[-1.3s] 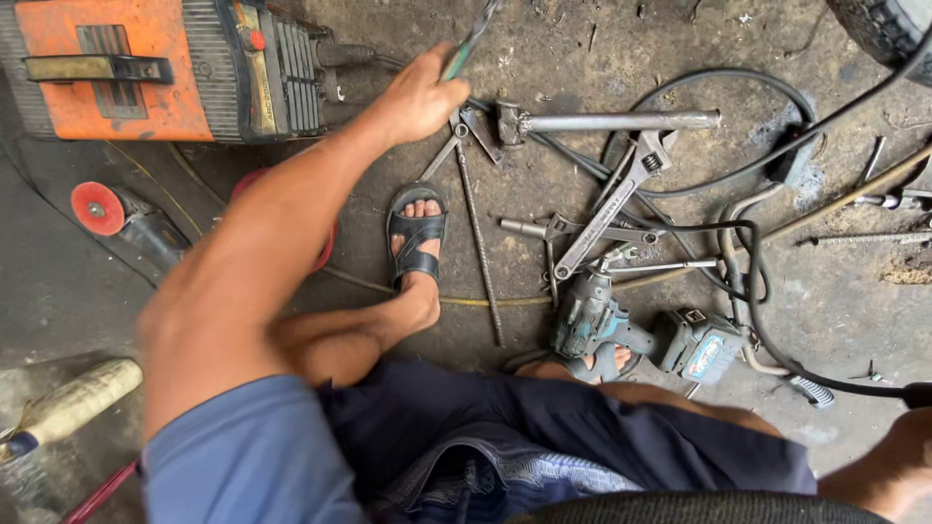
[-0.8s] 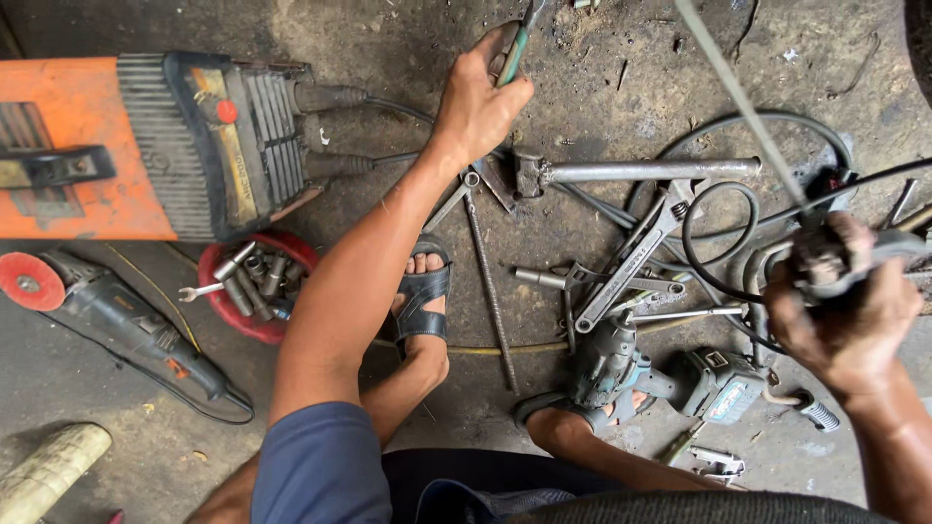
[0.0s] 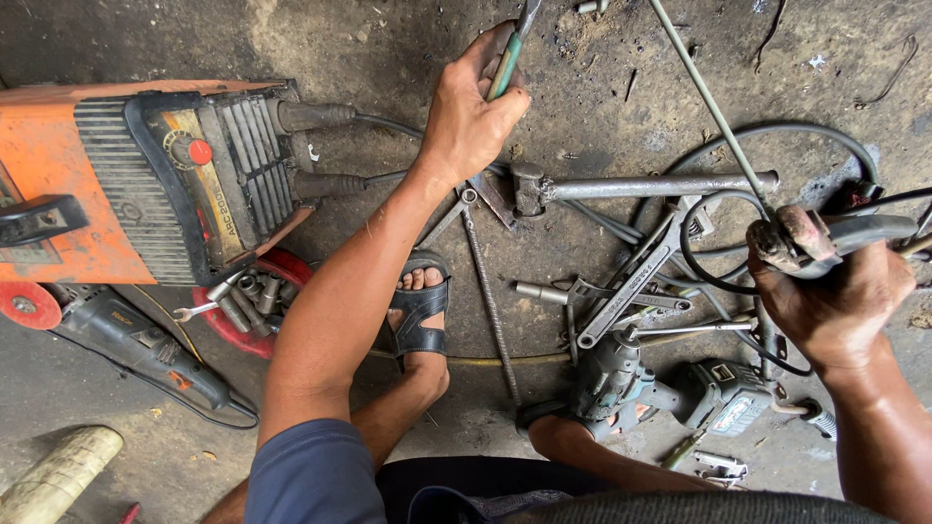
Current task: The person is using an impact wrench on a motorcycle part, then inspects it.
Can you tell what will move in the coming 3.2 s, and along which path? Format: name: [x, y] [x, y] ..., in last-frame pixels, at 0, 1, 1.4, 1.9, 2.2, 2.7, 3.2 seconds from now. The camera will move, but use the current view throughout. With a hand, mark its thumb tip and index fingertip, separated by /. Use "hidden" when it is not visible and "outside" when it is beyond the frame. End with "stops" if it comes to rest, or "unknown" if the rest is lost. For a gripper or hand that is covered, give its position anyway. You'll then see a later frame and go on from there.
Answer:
welding electrode holder with rod: [815, 242] [798, 230] [795, 216] [786, 192] [774, 189] [769, 181] [764, 182]
right hand: [765, 240]/[817, 219] [751, 236]/[788, 216] [752, 217]/[777, 195] [757, 182]/[766, 180] [748, 176]/[774, 192] [739, 170]/[758, 180] [725, 180]/[773, 176]

